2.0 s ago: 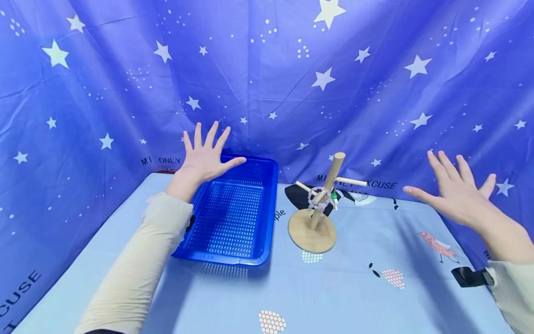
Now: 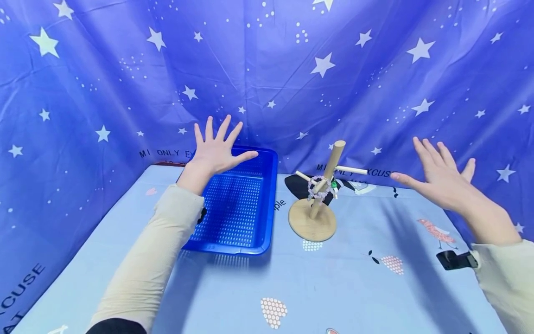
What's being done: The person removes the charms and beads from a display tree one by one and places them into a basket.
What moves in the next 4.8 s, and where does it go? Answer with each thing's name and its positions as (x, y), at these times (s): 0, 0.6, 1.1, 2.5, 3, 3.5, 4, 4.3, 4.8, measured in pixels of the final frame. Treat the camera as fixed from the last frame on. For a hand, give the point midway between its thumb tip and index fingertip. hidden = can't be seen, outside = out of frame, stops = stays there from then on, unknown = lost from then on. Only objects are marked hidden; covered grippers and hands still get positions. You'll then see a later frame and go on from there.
left hand: (251, 137) (257, 138) (265, 139) (297, 150) (311, 159) (322, 167) (324, 173) (324, 180) (324, 185)
right hand: (411, 154) (398, 155) (388, 156) (367, 171) stops

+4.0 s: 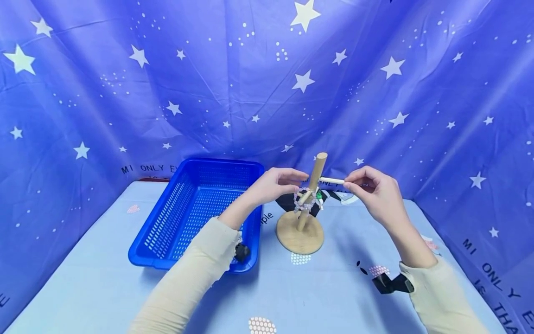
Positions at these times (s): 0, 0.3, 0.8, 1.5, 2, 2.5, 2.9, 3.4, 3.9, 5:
pale purple bead bracelet: (304, 199) (304, 199) (306, 202) (303, 209) (300, 210) (296, 210) (286, 200) (269, 180) (256, 169) (241, 184)
left hand: (308, 183) (308, 190) (308, 195) (306, 199) (306, 200) (303, 199) (293, 188) (273, 167) (260, 157) (245, 173)

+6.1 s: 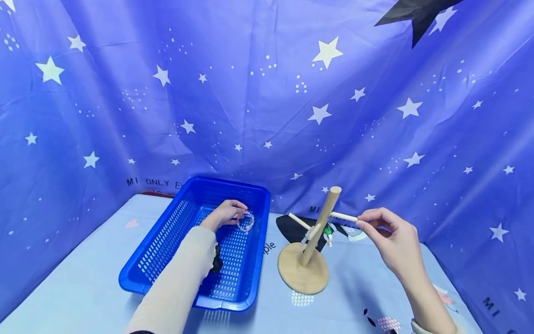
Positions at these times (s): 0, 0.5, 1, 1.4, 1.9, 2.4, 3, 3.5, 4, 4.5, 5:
left hand: (249, 211) (250, 206) (258, 197) (266, 191) (281, 192) (291, 197) (299, 207) (303, 214) (303, 231) (310, 240) (305, 229)

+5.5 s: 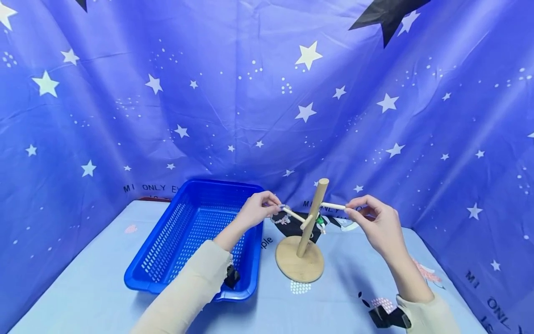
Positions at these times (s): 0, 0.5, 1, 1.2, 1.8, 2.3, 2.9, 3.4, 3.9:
translucent bead bracelet with charms: (282, 214) (272, 208) (255, 198) (249, 197) (235, 201) (224, 219) (220, 222) (224, 225) (224, 225)
left hand: (284, 208) (276, 200) (260, 190) (254, 190) (240, 193) (231, 206) (230, 211) (233, 205) (242, 197)

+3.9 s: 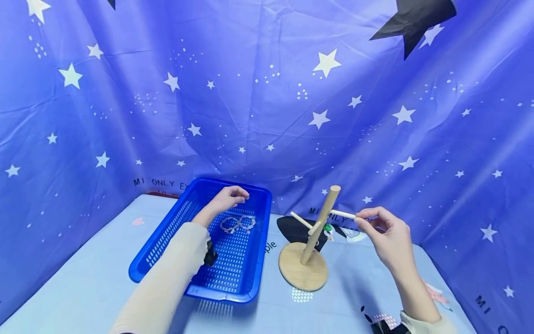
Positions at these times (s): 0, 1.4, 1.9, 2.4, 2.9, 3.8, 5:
green charm keychain: (328, 228) (328, 228) (328, 228) (328, 228) (328, 228) (328, 228) (328, 241)
left hand: (249, 198) (272, 193) (278, 197) (279, 200) (285, 204) (320, 214) (337, 224)
right hand: (361, 217) (361, 219) (359, 212) (333, 219) (328, 223) (347, 243) (349, 244)

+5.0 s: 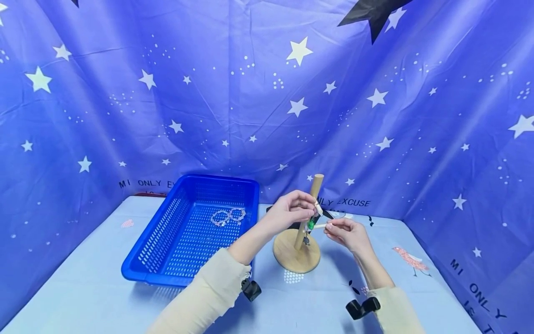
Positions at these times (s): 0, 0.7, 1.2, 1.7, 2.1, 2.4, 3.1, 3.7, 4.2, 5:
green charm keychain: (311, 225) (314, 230) (308, 230) (291, 221) (266, 205) (249, 199) (221, 195) (208, 210) stops
left hand: (319, 208) (322, 212) (317, 211) (297, 201) (270, 186) (251, 180) (221, 179) (213, 194) (209, 198) (206, 198)

